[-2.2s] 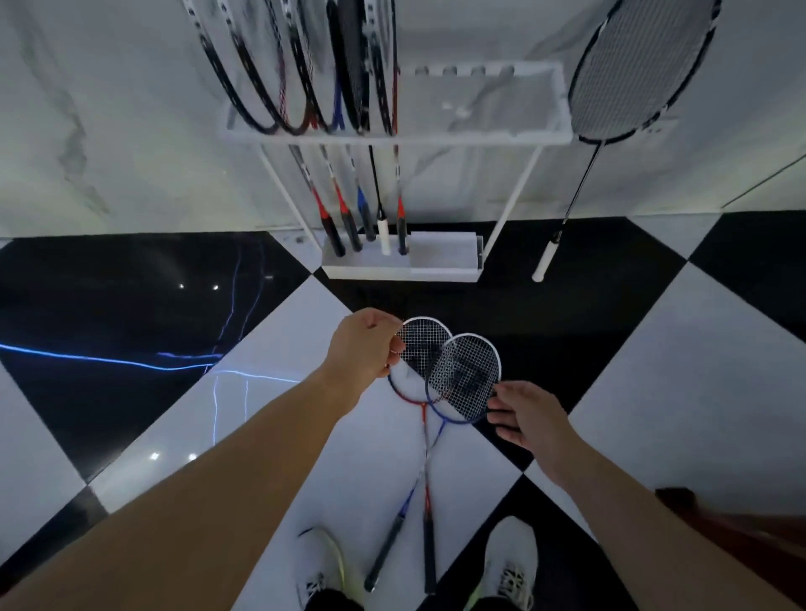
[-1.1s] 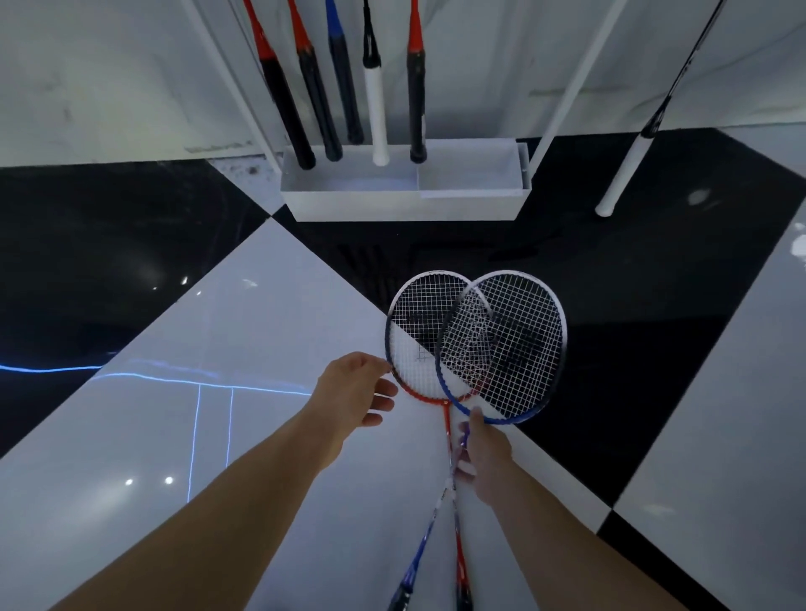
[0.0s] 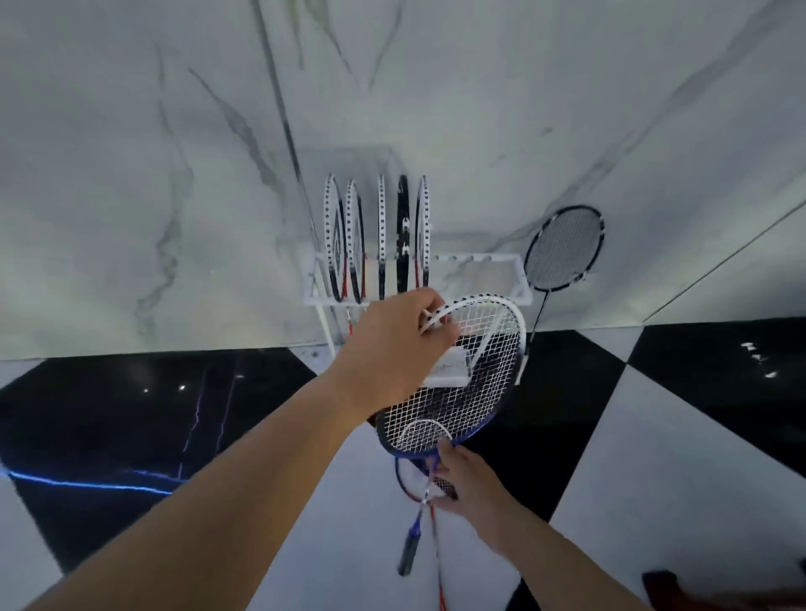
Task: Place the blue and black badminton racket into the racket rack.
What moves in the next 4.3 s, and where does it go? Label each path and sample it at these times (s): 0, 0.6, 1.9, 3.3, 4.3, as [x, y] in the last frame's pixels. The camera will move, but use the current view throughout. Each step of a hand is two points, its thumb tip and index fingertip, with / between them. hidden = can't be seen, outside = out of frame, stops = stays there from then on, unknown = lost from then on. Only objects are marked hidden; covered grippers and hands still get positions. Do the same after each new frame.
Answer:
blue and black badminton racket: [456, 378] [493, 232] [486, 86] [451, 225] [413, 265]
left hand: [457, 321]/[448, 330] [518, 94]/[528, 109] outside [451, 205]/[453, 198] [445, 339]/[455, 339]
right hand: [438, 444]/[429, 461] [487, 275]/[475, 306] [474, 115]/[463, 152] [455, 200]/[448, 208] [527, 369]/[518, 372]

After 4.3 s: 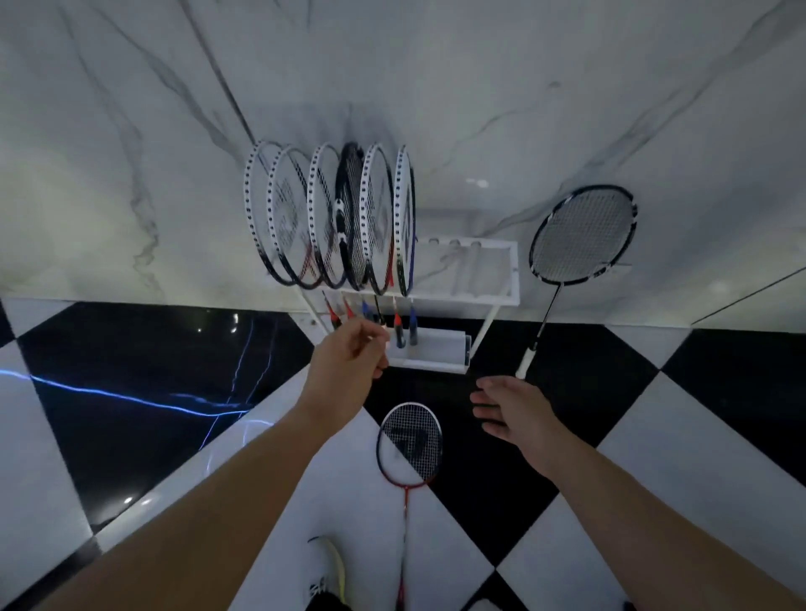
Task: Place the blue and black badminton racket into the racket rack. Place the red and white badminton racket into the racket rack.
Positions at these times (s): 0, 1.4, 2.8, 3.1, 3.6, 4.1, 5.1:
red and white badminton racket: [409, 445] [408, 447] [394, 355] [397, 219] outside outside [441, 204]
left hand: [376, 342]/[385, 346] [385, 437]/[381, 438] [375, 317]/[356, 348] [281, 63]/[241, 189] unknown
right hand: [484, 385]/[475, 386] [433, 442]/[436, 442] [450, 312]/[439, 317] [478, 212]/[451, 217] outside/[438, 51] outside/[484, 6] [465, 100]/[437, 133]

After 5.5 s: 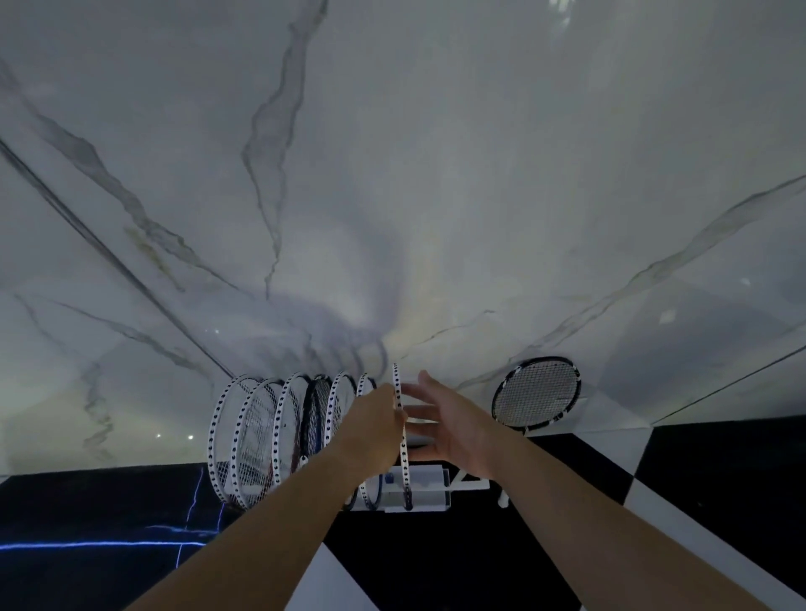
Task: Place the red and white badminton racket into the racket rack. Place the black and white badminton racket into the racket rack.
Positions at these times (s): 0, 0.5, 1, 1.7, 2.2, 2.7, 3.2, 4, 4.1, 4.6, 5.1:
black and white badminton racket: [536, 393] [536, 393] [536, 393] [546, 387] [554, 408] [581, 328] [475, 238] [387, 287] [401, 303] [417, 371] [427, 408]
left hand: [396, 407]/[398, 407] [387, 401]/[388, 392] [471, 354]/[473, 348] [526, 375]/[516, 367] [532, 388]/[529, 394] [558, 300]/[554, 305] [416, 189]/[440, 169] [356, 214]/[353, 160] [393, 256]/[388, 189] [433, 338]/[423, 310] [430, 433]/[430, 413]
right hand: [416, 372]/[392, 389] [412, 383]/[395, 399] [552, 377]/[543, 380] [584, 370]/[581, 361] [581, 390]/[582, 396] [585, 368]/[587, 363] [540, 317]/[522, 340] [416, 349]/[407, 374] [420, 360]/[416, 385] [415, 388]/[409, 393] [450, 394]/[418, 405]

